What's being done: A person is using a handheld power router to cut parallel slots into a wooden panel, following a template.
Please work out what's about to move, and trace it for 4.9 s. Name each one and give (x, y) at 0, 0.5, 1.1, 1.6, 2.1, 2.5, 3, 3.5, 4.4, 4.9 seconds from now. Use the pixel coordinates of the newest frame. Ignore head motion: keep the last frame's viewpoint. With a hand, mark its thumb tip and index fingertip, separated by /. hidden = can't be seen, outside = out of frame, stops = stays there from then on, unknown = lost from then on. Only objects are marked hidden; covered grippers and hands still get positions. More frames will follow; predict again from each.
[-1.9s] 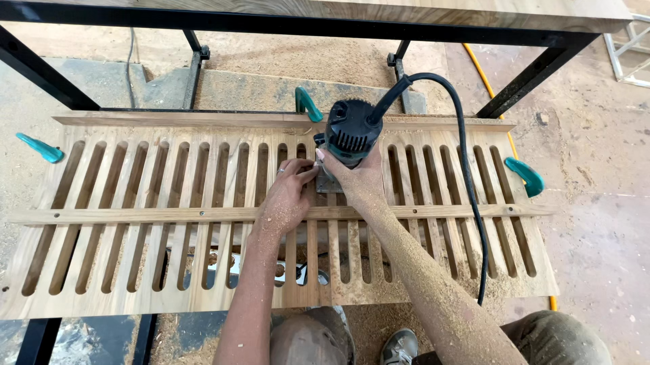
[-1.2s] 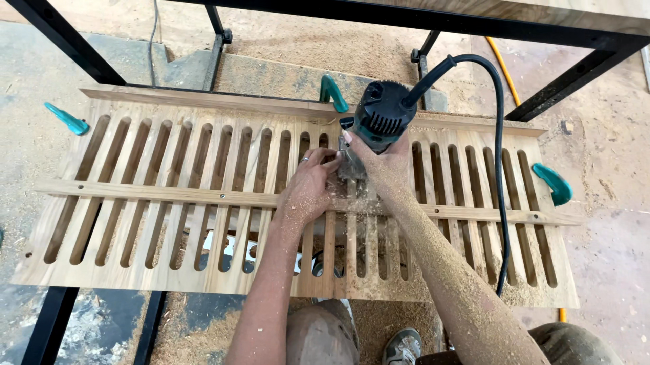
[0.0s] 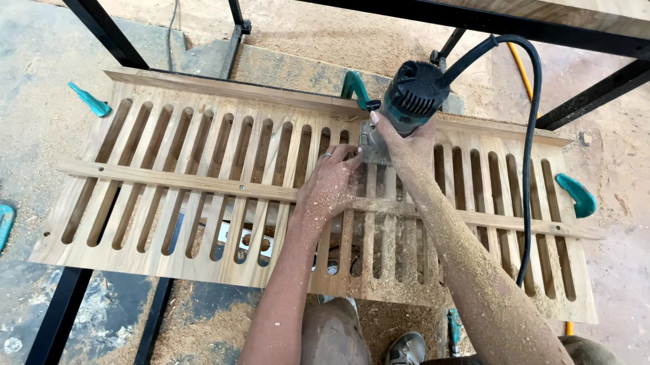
black and teal corded trim router: (407, 107) (409, 103) (408, 101) (398, 102) (403, 104) (406, 107) (402, 118) (404, 132) (407, 115) (408, 132)
left hand: (351, 182)/(366, 162) (351, 181)/(364, 159) (358, 175)/(367, 160) (360, 154)/(361, 141) (367, 157)/(365, 143) (358, 162)/(368, 146) (350, 174)/(364, 157) (350, 186)/(363, 170) (356, 196)/(358, 196) (357, 183)/(361, 175)
right hand: (365, 114)/(398, 95) (366, 111)/(399, 91) (368, 110)/(401, 87) (369, 112)/(402, 89) (368, 114)/(401, 94) (367, 116)/(402, 95) (367, 125)/(400, 102) (367, 141)/(405, 118) (370, 125)/(399, 107) (370, 140)/(409, 113)

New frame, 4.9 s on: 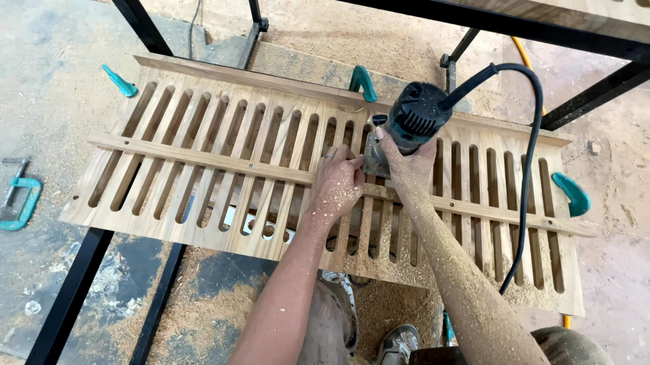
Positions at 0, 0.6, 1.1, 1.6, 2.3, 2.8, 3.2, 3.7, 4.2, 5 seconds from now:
black and teal corded trim router: (410, 126) (409, 137) (409, 136) (407, 137) (404, 136) (405, 132) (408, 121) (417, 109) (417, 99) (407, 103)
left hand: (360, 174)/(364, 167) (354, 176)/(364, 173) (335, 158)/(340, 158) (324, 154)/(326, 160) (323, 154)/(325, 157) (339, 132)/(346, 115) (344, 125)/(342, 126) (369, 209)/(367, 202) (372, 153)/(365, 135) (378, 153)/(375, 131)
right hand: (373, 130)/(412, 108) (375, 146)/(413, 122) (368, 147)/(410, 121) (369, 146)/(411, 121) (358, 158)/(401, 123) (353, 154)/(390, 125) (364, 142)/(399, 116) (369, 131)/(403, 105) (373, 119)/(411, 96) (375, 119)/(409, 99)

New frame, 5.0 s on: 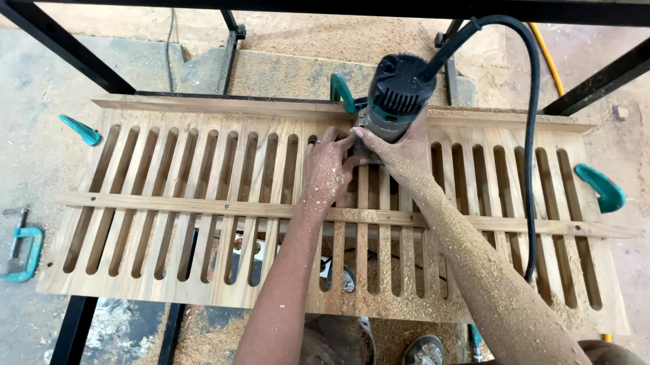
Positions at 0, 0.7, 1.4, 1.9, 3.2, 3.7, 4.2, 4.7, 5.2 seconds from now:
black and teal corded trim router: (391, 104) (388, 121) (388, 142) (392, 149) (391, 104) (396, 106) (399, 127) (403, 143) (394, 136)
left hand: (368, 162)/(362, 137) (365, 175)/(357, 153) (360, 183)/(358, 173) (360, 183)/(361, 185) (363, 158)/(359, 139) (365, 160)/(361, 142) (365, 175)/(363, 166) (368, 194)/(364, 185) (345, 186)/(342, 182)
right hand: (355, 130)/(391, 100) (360, 133)/(399, 88) (357, 156)/(395, 109) (357, 166)/(397, 120) (366, 121)/(410, 74) (368, 121)/(404, 80) (367, 145)/(400, 106) (370, 159)/(403, 119) (366, 147)/(403, 107)

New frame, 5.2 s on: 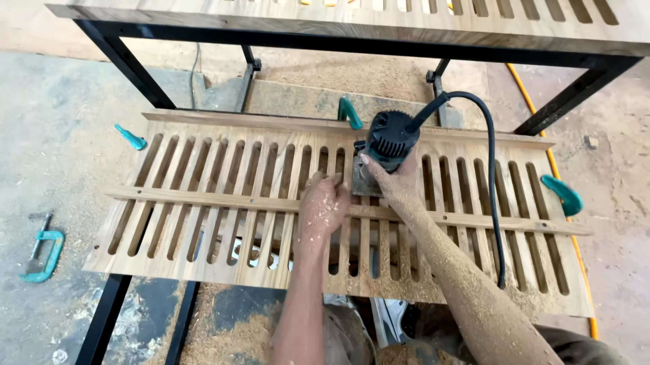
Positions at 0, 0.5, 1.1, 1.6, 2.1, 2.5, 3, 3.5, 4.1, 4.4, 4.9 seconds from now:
black and teal corded trim router: (386, 148) (388, 126) (392, 124) (395, 132) (398, 130) (403, 152) (403, 169) (397, 161) (388, 131) (390, 139) (390, 150)
left hand: (345, 188)/(343, 186) (423, 278)/(425, 267) (436, 284)/(424, 263) (457, 284)/(437, 290) (413, 277)/(399, 288) (338, 176)/(338, 171) (337, 159)/(335, 153) (331, 163)/(330, 155) (345, 171)/(343, 160) (344, 165)/(341, 143) (395, 148)/(386, 119)
right hand: (363, 156)/(393, 125) (365, 135)/(384, 117) (362, 138)/(384, 118) (366, 145)/(381, 121) (368, 141)/(387, 123) (366, 165)/(400, 140) (362, 183)/(391, 159) (357, 177)/(388, 151) (357, 148)/(386, 123) (362, 154)/(396, 124) (354, 171)/(384, 136)

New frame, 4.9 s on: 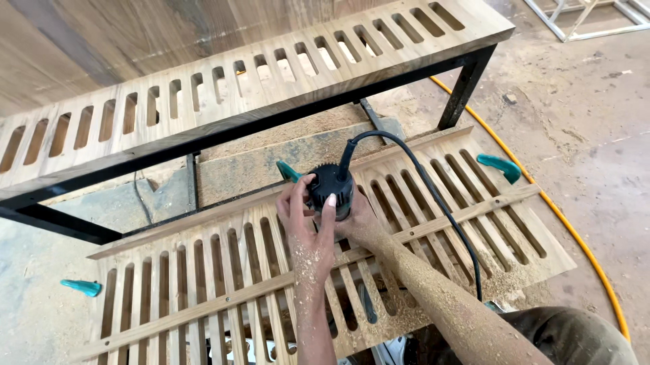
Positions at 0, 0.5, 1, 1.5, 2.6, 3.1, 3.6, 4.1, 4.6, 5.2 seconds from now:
black and teal corded trim router: (330, 196) (329, 191) (324, 179) (323, 178) (322, 175) (310, 169) (306, 180) (309, 184) (307, 187) (302, 189)
left hand: (330, 197)/(312, 174) (336, 246)/(312, 206) (331, 241)/(309, 204) (330, 241)/(308, 210) (333, 243)/(316, 211) (320, 241)/(293, 204) (317, 246)/(294, 211) (318, 252)/(299, 215) (316, 252)/(298, 216) (275, 160)/(292, 153)
right hand: (308, 225)/(323, 181) (312, 214)/(329, 175) (306, 206)/(323, 168) (305, 199)/(321, 164) (300, 198)/(317, 167) (287, 190)/(307, 158) (284, 201)/(302, 166) (291, 206)/(307, 175) (284, 208)/(306, 184) (286, 203)/(297, 185)

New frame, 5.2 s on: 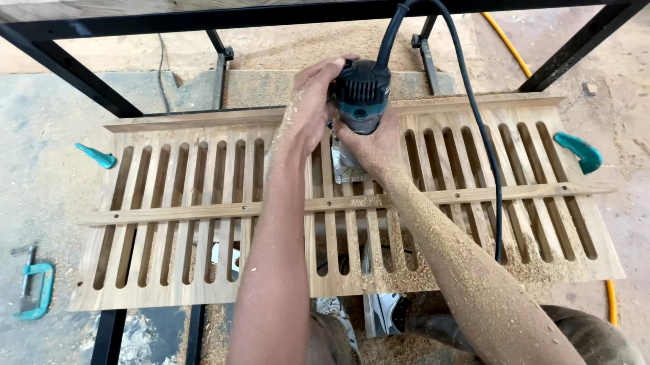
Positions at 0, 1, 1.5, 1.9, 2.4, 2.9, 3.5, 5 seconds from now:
black and teal corded trim router: (359, 109) (362, 118) (363, 126) (365, 130) (368, 133) (368, 131) (371, 130) (376, 121)
left hand: (340, 63)/(360, 62) (352, 185)/(329, 149) (348, 190)/(336, 144) (352, 191)/(339, 146) (354, 193)/(339, 149) (354, 192)/(336, 147) (356, 190)/(339, 146) (349, 174)/(340, 144)
right hand: (336, 121)/(352, 104) (335, 132)/(361, 113) (336, 140)/(362, 118) (335, 145)/(362, 123) (340, 146)/(374, 112) (335, 146)/(365, 118) (338, 144)/(371, 114) (340, 136)/(381, 106)

